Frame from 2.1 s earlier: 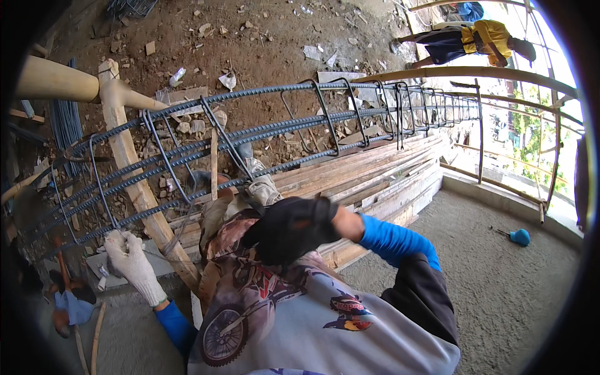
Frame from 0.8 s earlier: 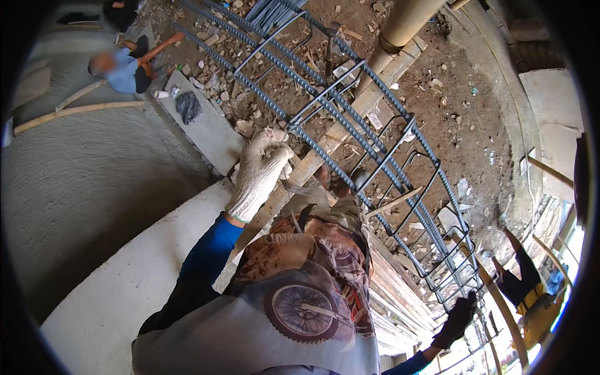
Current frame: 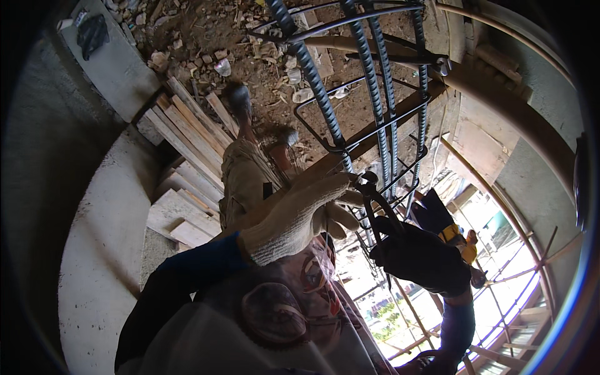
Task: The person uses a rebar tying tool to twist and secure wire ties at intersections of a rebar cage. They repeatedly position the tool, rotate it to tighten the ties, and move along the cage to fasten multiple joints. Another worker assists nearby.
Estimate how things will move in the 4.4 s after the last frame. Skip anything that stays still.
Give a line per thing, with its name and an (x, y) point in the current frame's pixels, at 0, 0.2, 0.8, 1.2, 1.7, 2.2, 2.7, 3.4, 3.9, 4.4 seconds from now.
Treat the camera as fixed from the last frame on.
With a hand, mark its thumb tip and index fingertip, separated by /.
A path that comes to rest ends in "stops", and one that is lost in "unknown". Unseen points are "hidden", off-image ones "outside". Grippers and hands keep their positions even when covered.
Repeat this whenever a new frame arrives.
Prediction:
black steel tying pincers: (377, 204) (374, 199) (385, 199) (378, 199) (369, 202) (368, 200) (370, 195) (371, 191) (378, 200) (383, 201)
left hand: (335, 174)/(352, 181) (351, 186)/(358, 185) (355, 183)/(381, 185) (364, 193)/(387, 191) (366, 194)/(393, 193) (360, 188)/(399, 190) (356, 191)/(396, 189) (361, 193)/(398, 196) (366, 242)/(377, 220) (379, 231)/(397, 215)
right hand: (387, 257)/(377, 236) (392, 257)/(390, 244) (401, 257)/(396, 229) (396, 247)/(410, 209) (381, 248)/(407, 214) (370, 249)/(398, 215) (373, 245)/(405, 209) (377, 240)/(390, 212) (381, 245)/(391, 236) (411, 244)/(404, 246)

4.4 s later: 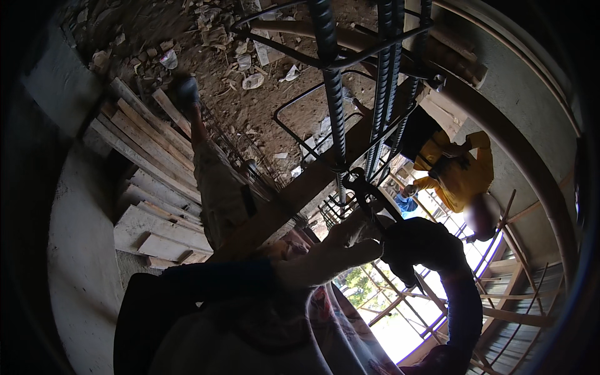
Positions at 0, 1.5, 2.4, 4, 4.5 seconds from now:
black steel tying pincers: (373, 202) (379, 212) (383, 211) (409, 196) (413, 174)
left hand: (372, 230)/(382, 211) (386, 177)/(399, 170) (381, 181)/(386, 185) (389, 151)/(398, 156) (395, 142)/(405, 145)
right hand: (401, 237)/(394, 238) (390, 250)/(379, 263) (397, 251)/(395, 231) (440, 227)/(449, 193) (460, 191)/(458, 179)

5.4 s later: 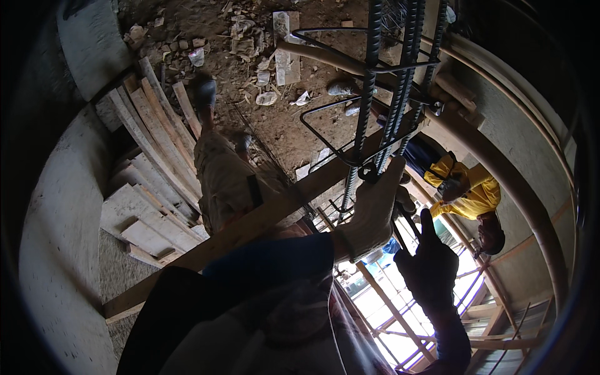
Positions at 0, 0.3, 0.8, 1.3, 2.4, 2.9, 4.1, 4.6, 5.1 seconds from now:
black steel tying pincers: (398, 214) (398, 212) (383, 214) (383, 214) (375, 223) (369, 217) (355, 223) (348, 222) (357, 237)
left hand: (399, 160)/(403, 178) (399, 159)/(402, 177) (393, 171)/(395, 189) (391, 169)/(397, 183) (393, 171)/(386, 208) (382, 175)/(386, 185) (374, 174)/(377, 193) (367, 187)/(373, 190) (352, 224)/(354, 217)
right hand: (407, 258)/(424, 219) (413, 238)/(427, 208) (385, 264)/(380, 267) (388, 255)/(373, 249) (374, 261)/(398, 227) (368, 271)/(364, 256) (346, 267)/(342, 240) (352, 273)/(321, 260) (318, 275)/(325, 253)

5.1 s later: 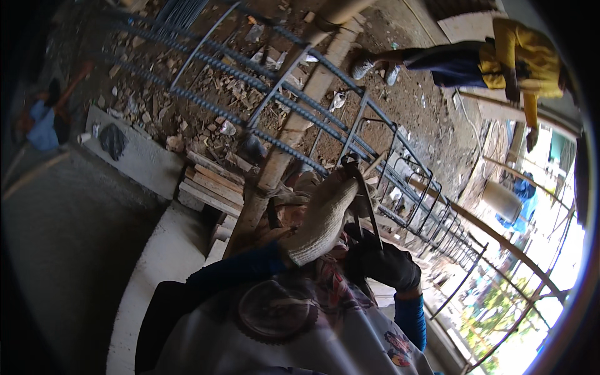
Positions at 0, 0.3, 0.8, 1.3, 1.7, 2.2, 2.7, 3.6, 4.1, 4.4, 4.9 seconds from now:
black steel tying pincers: (364, 199) (368, 210) (386, 206) (387, 209) (457, 216) (417, 201) (423, 207) stops
left hand: (349, 186)/(355, 178) (369, 196)/(369, 189) (378, 190)/(372, 190) (388, 191)/(383, 194) (397, 218)/(394, 223) (407, 201)/(405, 202) (413, 201)/(410, 199) (387, 169)/(393, 168) (345, 149)/(341, 146) (338, 151)/(327, 135) (338, 145)/(337, 132)
right hand: (355, 262)/(355, 233) (359, 266)/(364, 230) (366, 255)/(381, 218) (378, 267)/(391, 228) (425, 251)/(446, 225) (407, 220)/(426, 210) (402, 236)/(415, 232) (363, 246)/(372, 227) (351, 226)/(356, 221) (364, 200)/(368, 191) (337, 174)/(340, 165)

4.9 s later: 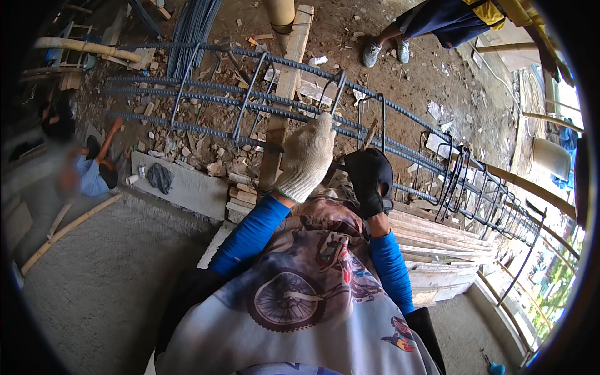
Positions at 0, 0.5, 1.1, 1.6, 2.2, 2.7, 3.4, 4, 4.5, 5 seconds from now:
short wooden spacer stick: (367, 142) (327, 144) (261, 147) (266, 150) (283, 150) (279, 150) (279, 149) (279, 148) stops
rectangular steel stirrup: (333, 109) (351, 119) (351, 119) (353, 127) (356, 116) (347, 114) (346, 114) (346, 112) (327, 108) (334, 111)
left hand: (334, 133)/(329, 121) (336, 150)/(333, 142) (264, 152)/(268, 152) (270, 150)/(273, 151) (265, 146)/(269, 148) (265, 148)/(269, 147) (265, 147)/(269, 145) (268, 145)/(270, 145) stops
right hand: (351, 162)/(352, 153) (358, 179)/(348, 166) (324, 146)/(303, 138) (381, 179)/(373, 163) (342, 163)/(336, 156) (331, 157)/(323, 151) (323, 157)/(315, 154) (321, 159)/(314, 153) (311, 161)/(304, 153) (309, 162)/(302, 151)

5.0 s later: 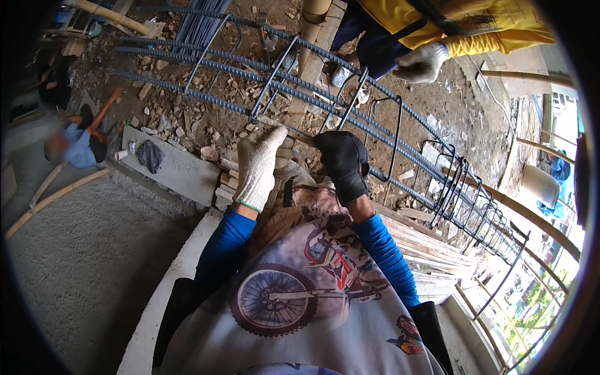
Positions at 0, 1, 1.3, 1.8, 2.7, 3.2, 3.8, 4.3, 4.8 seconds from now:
short wooden spacer stick: (289, 130) (297, 67) (324, 56) (327, 55) (327, 56) (328, 56) (327, 54) (328, 55) (333, 52)
left hand: (283, 128)/(284, 130) (286, 66)/(287, 74) (316, 46)/(312, 54) (322, 49)/(321, 53) (321, 48)/(320, 53) (321, 49)/(320, 52) (320, 47)/(319, 52) (317, 45)/(319, 51) (326, 44)/(326, 57)
right hand: (318, 152)/(312, 141) (319, 158)/(314, 147) (317, 154)/(311, 144) (314, 152)/(309, 143) (314, 148)/(311, 138) (315, 147)/(313, 134) (317, 145)/(317, 129) (317, 144)/(318, 125) (316, 146)/(318, 124)

